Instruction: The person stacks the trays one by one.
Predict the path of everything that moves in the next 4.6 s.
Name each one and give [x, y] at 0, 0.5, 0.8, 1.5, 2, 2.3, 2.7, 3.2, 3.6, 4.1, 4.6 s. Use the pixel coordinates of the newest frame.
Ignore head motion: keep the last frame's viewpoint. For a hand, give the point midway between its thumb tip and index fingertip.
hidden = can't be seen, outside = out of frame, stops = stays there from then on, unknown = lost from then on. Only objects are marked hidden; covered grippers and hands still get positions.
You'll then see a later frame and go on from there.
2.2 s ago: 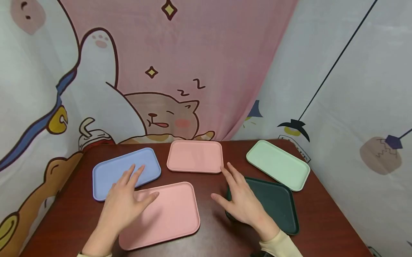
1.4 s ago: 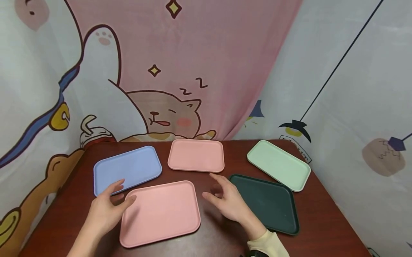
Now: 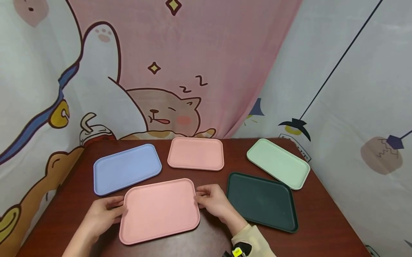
pink plastic tray: [160, 211] [159, 209] [160, 206] [164, 202] [166, 200] [169, 198] [173, 196] [178, 194] [181, 192] [186, 193] [188, 193]
left hand: [129, 203] [127, 202] [128, 197] [128, 192] [130, 190] [133, 187] [136, 184] [142, 181] [146, 179] [151, 179] [155, 179]
right hand: [199, 194] [199, 195] [200, 193] [205, 190] [208, 189] [211, 187] [215, 185] [220, 184] [223, 183] [226, 183] [229, 185]

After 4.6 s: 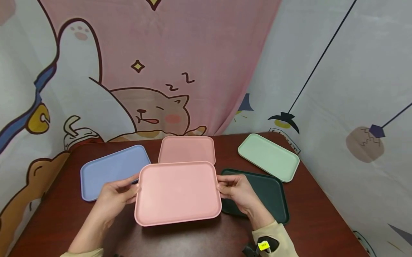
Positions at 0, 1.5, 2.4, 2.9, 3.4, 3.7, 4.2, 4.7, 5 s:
pink plastic tray: [178, 193] [181, 195] [181, 197] [181, 198] stops
left hand: [144, 181] [150, 185] [152, 187] [152, 189] [154, 190] [153, 191] [153, 192] [153, 186] [168, 181]
right hand: [220, 182] [219, 187] [219, 191] [219, 194] [221, 196] [220, 196] [221, 192] [233, 189] [243, 187]

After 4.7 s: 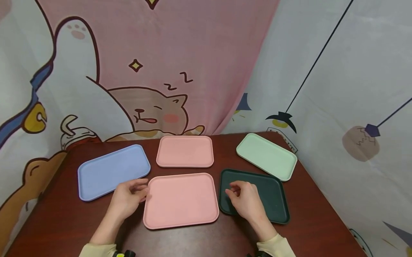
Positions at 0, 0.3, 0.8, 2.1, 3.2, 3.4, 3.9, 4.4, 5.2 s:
dark green plastic tray: [254, 196] [254, 196] [254, 196] [254, 196] [261, 190] [264, 189] [259, 186] [246, 182] [228, 178]
left hand: [152, 186] [166, 181] [196, 179] [229, 181] [231, 174] [233, 173] [227, 169] [216, 165] [196, 162]
right hand: [232, 188] [241, 186] [265, 184] [291, 196] [300, 192] [303, 189] [300, 187] [286, 184] [269, 177]

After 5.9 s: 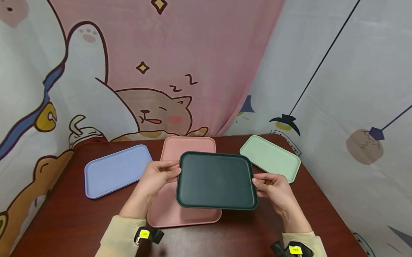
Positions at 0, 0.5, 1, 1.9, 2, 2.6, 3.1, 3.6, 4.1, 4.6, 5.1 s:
dark green plastic tray: [216, 180] [209, 183] [202, 187] [193, 193] [192, 193] [189, 196] [187, 197] [185, 198] stops
left hand: [185, 166] [176, 171] [169, 176] [161, 183] [161, 184] [158, 187] [156, 189] stops
right hand: [257, 179] [250, 181] [241, 182] [232, 187] [231, 187] [227, 189] [225, 190] [222, 192] stops

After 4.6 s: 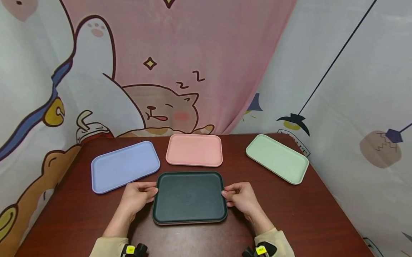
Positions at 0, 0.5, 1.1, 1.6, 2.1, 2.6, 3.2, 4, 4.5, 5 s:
left hand: [161, 188] [161, 188] [160, 185] [160, 175] [163, 163] [166, 152] [166, 148] [169, 149] [172, 150] [173, 149]
right hand: [227, 192] [227, 192] [228, 189] [230, 179] [231, 168] [230, 157] [230, 152] [228, 154] stops

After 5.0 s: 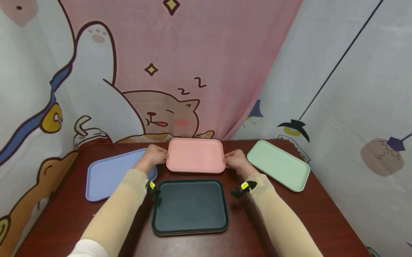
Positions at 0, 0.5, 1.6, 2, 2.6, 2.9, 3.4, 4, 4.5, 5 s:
pink plastic tray: [196, 155] [196, 154] [193, 160] [193, 165] [192, 173] [191, 177] [190, 184] [191, 191] [190, 198] [190, 201]
left hand: [173, 155] [172, 154] [163, 160] [162, 164] [158, 172] [157, 176] [156, 184] [158, 193] [159, 200] [159, 204]
right hand: [227, 159] [229, 156] [231, 162] [233, 167] [234, 176] [234, 180] [234, 187] [234, 194] [231, 200] [229, 203]

